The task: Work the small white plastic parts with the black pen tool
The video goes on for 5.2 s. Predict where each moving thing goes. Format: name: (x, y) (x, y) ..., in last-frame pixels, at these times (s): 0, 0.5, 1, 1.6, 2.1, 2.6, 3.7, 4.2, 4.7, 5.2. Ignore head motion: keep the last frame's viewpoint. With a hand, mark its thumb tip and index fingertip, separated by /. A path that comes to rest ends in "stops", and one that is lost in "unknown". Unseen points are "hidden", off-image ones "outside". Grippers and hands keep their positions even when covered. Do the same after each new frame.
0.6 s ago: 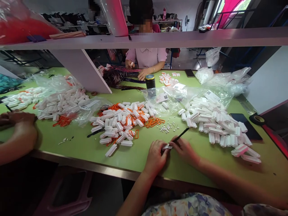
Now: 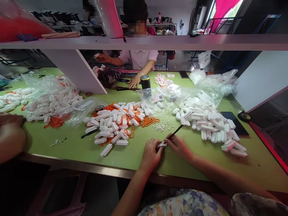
black pen tool: (175, 133) (174, 134) (175, 133) (171, 131) (172, 131) (171, 133) (173, 132) (169, 136) (173, 131) (168, 139)

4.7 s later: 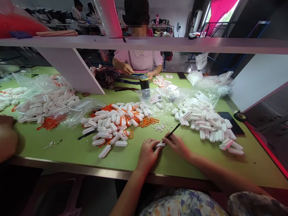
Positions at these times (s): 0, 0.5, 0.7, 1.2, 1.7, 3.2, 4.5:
black pen tool: (173, 131) (168, 140) (173, 133) (171, 134) (162, 149) (171, 134) (170, 135)
right hand: (163, 139)/(164, 142) (162, 143)/(162, 146) (163, 141)/(163, 143) (162, 141)/(163, 143) (159, 145)/(159, 148) (162, 141)/(163, 143) (161, 140)/(162, 143)

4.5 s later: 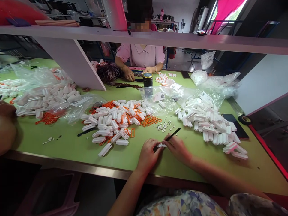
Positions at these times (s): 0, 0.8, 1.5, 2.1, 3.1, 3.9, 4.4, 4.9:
black pen tool: (172, 135) (172, 135) (174, 136) (167, 144) (169, 141) (165, 148) (173, 135) (164, 153)
right hand: (164, 141)/(164, 143) (163, 141)/(163, 143) (163, 141)/(164, 143) (162, 144)/(161, 147) (162, 143)/(162, 146) (161, 146)/(160, 149) (163, 142)/(164, 144) (161, 147)/(159, 150)

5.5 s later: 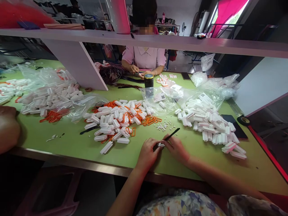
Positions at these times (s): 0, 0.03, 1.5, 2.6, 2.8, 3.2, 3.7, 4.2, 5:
black pen tool: (171, 135) (172, 135) (172, 133) (172, 135) (173, 135) (173, 141) (173, 151) (175, 147) (172, 154)

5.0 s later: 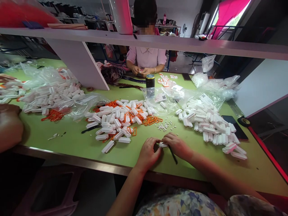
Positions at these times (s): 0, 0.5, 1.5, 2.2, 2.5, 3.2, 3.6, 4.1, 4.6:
black pen tool: (173, 154) (179, 127) (174, 130) (171, 136) (173, 130) (166, 140) (173, 130) stops
right hand: (164, 142)/(161, 143) (170, 133)/(169, 133) (165, 138)/(166, 139) (165, 141)/(164, 142) (165, 139)/(165, 139) (163, 143)/(161, 144) (165, 139)/(165, 139) stops

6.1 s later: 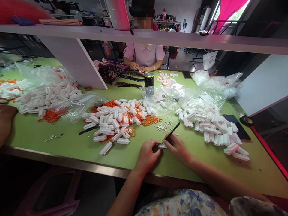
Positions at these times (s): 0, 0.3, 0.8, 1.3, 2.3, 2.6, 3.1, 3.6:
black pen tool: (172, 132) (171, 132) (171, 135) (175, 134) (172, 133) (169, 134) (184, 131) (190, 138)
left hand: (159, 149)/(160, 146) (160, 149)/(161, 146) (162, 148)/(161, 145) (159, 146)/(159, 143) (159, 146)/(160, 145) (160, 146)/(160, 145) (164, 147)/(162, 142) (164, 153)/(165, 148)
right hand: (164, 141)/(165, 142) (164, 140)/(165, 142) (163, 143)/(164, 143) (165, 141)/(166, 139) (163, 141)/(164, 141) (163, 143)/(163, 143) (173, 139)/(172, 136) (180, 146)/(181, 143)

